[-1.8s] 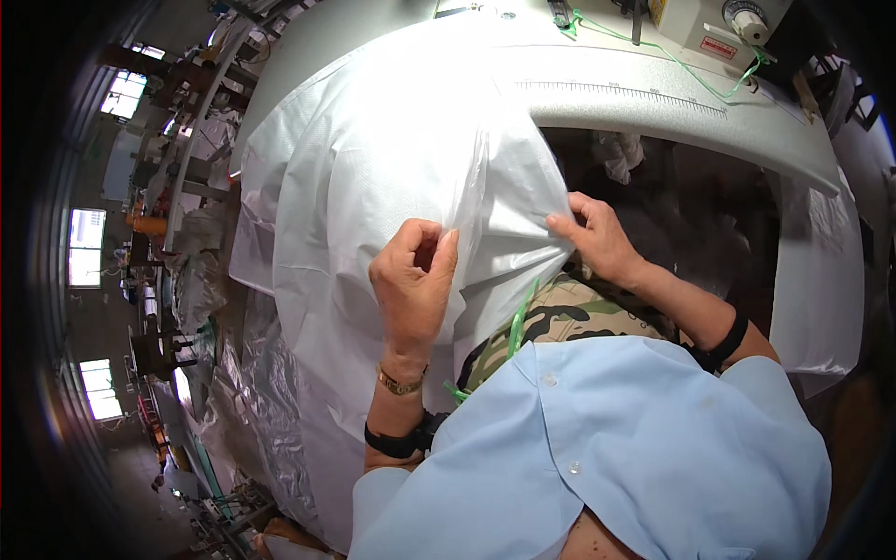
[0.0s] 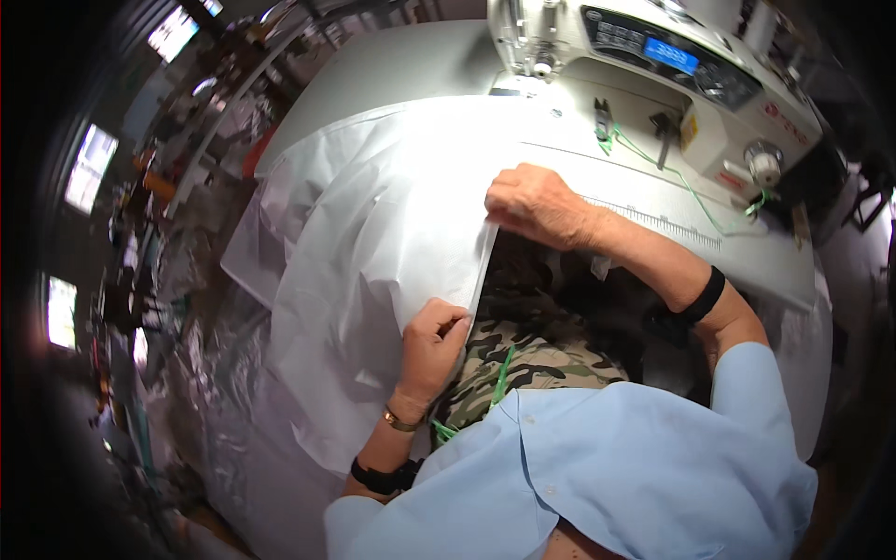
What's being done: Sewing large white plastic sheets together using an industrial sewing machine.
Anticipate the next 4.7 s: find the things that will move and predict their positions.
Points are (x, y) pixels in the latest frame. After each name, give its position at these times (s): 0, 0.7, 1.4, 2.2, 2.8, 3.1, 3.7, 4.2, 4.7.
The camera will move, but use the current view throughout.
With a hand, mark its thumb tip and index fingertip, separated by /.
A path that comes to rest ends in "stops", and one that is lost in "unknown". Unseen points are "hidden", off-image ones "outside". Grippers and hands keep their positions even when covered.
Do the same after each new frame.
large white plastic sheet: (385, 231) (370, 256) (367, 250) (378, 246) (399, 207) (397, 188) (368, 192) (378, 191) (386, 182)
left hand: (463, 318)/(461, 314) (469, 297)/(455, 283) (434, 289)/(430, 278) (472, 308)/(478, 296) (489, 275)/(479, 283) (496, 218)/(486, 228) (515, 136)/(508, 138) (508, 155)/(505, 154) (495, 154)/(497, 143)
right hand: (496, 220)/(498, 211) (502, 230)/(497, 208) (500, 184)/(517, 156) (503, 148)/(515, 118) (509, 170)/(525, 126) (505, 183)/(519, 131) (525, 153)/(518, 120) (517, 153)/(511, 125) (504, 145)/(501, 129)

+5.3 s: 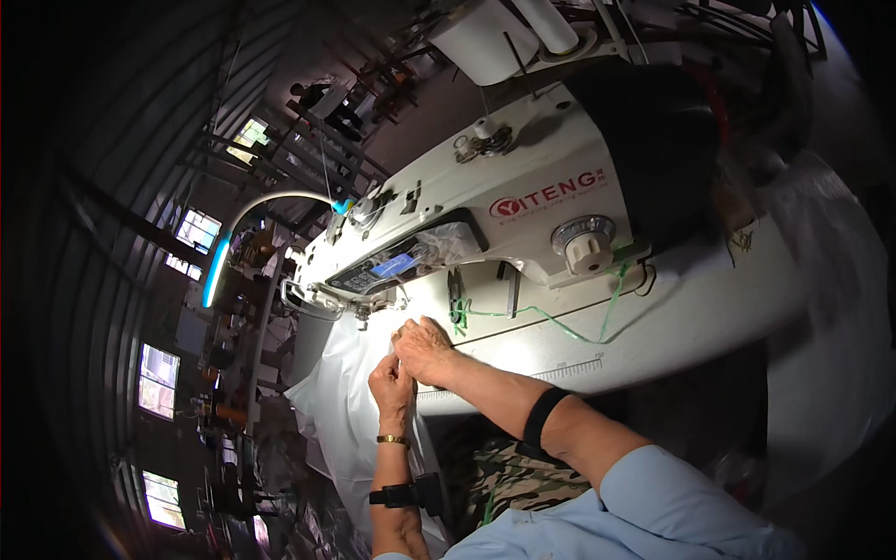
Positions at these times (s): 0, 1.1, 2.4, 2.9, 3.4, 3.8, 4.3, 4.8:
large white plastic sheet: (347, 399) (378, 421) (394, 433) stops
left hand: (405, 360)/(402, 357) (424, 409)/(406, 393) unknown
right hand: (403, 354)/(401, 341) (421, 346)/(407, 336) unknown

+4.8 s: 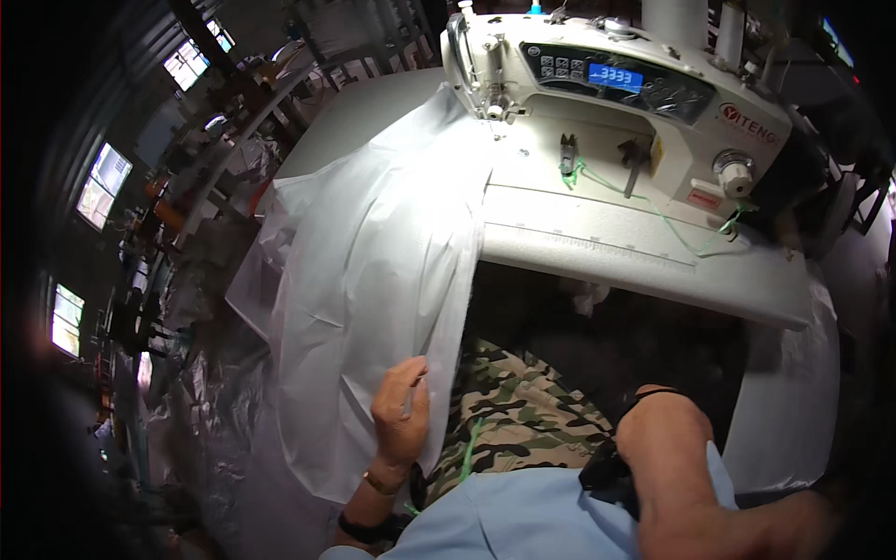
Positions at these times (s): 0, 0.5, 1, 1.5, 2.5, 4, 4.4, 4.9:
left hand: (420, 382)/(423, 361) (423, 391)/(421, 375) (413, 402)/(394, 391) (254, 484)/(266, 476) (354, 340)/(353, 332) (411, 354)/(419, 337) (415, 359)/(420, 360) (365, 337)/(369, 343)
right hand: outside outside (690, 517)/(696, 514) (451, 363)/(457, 356) (414, 425)/(418, 437) (432, 316)/(431, 301) (439, 353)/(433, 331) (462, 391)/(464, 392)

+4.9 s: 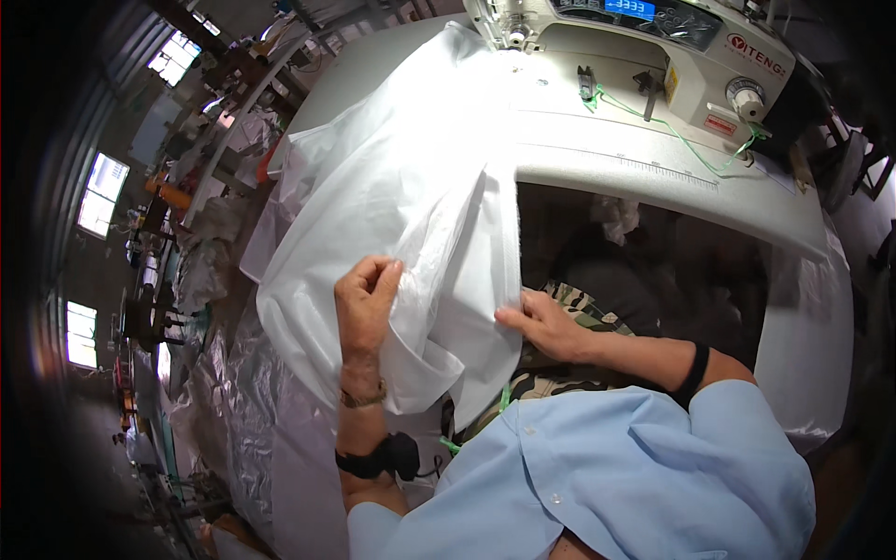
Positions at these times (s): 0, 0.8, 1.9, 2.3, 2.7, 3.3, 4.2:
large white plastic sheet: (389, 217) (405, 222) (379, 211) (390, 233) (382, 249) (389, 217) (407, 184)
left hand: (397, 263)/(401, 270) (466, 297)/(474, 302) (457, 312)/(455, 313) (467, 311)/(466, 308) (469, 308)/(464, 295) (445, 294)/(445, 279) (478, 297)/(480, 288)
right hand: (498, 316)/(499, 319) (466, 379)/(471, 367) (443, 319)/(448, 312) (475, 277)/(476, 267) (478, 293)/(477, 278) (484, 224)/(484, 215) (494, 168)/(494, 137)

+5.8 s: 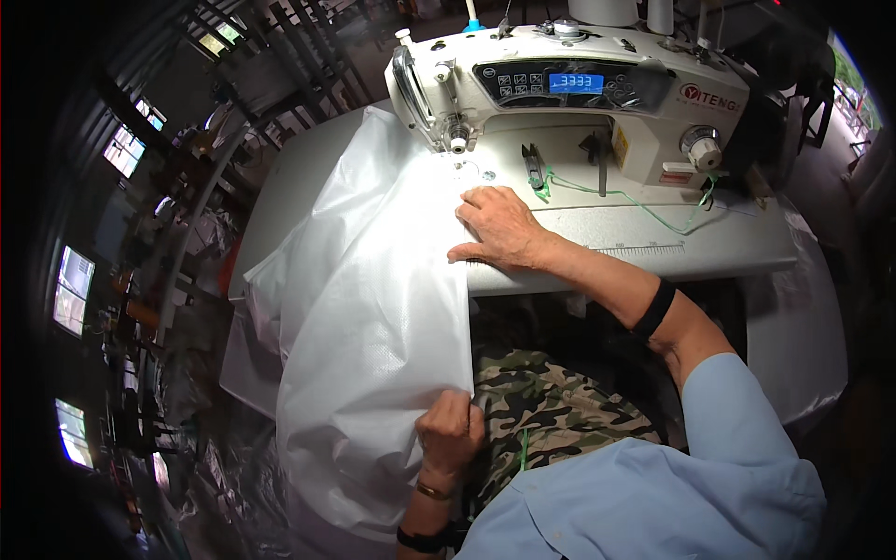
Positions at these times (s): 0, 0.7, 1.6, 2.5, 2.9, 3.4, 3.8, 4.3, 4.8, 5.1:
large white plastic sheet: (371, 308) (357, 293) (289, 235) (311, 257) (299, 268) (319, 298) (321, 296) (321, 286) (327, 299) (313, 320)
left hand: (468, 405)/(469, 401) (448, 337)/(443, 348) (440, 291)/(440, 280) (396, 303)/(404, 285) (412, 318)/(414, 305) (461, 337)/(462, 328) (462, 307)/(458, 307) (464, 217)/(455, 226) (470, 311)/(441, 281) (436, 368)/(423, 360)
right hand: (451, 261)/(463, 214) (456, 272)/(463, 232) (353, 350)/(348, 341) (389, 341)/(379, 311) (364, 343)/(358, 337) (462, 231)/(468, 219) (461, 228)/(463, 203) (470, 209)/(464, 194) (470, 206)/(467, 186) (468, 221)/(469, 189)

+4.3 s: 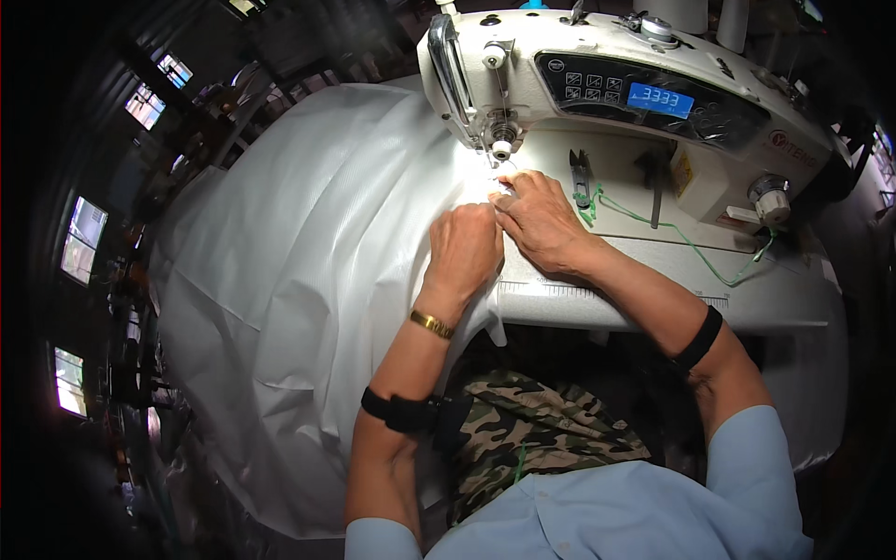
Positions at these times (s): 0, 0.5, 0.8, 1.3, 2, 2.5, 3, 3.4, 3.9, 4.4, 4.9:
large white plastic sheet: (322, 287) (327, 305) (312, 318) (317, 332) (320, 347) (316, 333) (317, 351) (310, 350) (309, 346) (311, 350) (312, 335)
left hand: (492, 225)/(480, 233) (487, 335)/(458, 299) (440, 375)/(428, 364) (398, 435)/(410, 435) (373, 441)/(383, 437) (384, 439)/(391, 436) (461, 402)/(448, 370) (445, 355)/(450, 349) (431, 326)/(440, 327) (459, 327)/(464, 319) (425, 302)/(423, 319)
right hand: (500, 216)/(496, 197) (501, 212)/(500, 187) (496, 229)/(501, 191) (476, 265)/(499, 263) (495, 290)/(471, 310) (492, 370)/(498, 380) (437, 472)/(448, 462) (462, 389)/(491, 371) (444, 349)/(476, 331) (469, 344)/(476, 334) (473, 328)/(473, 306)

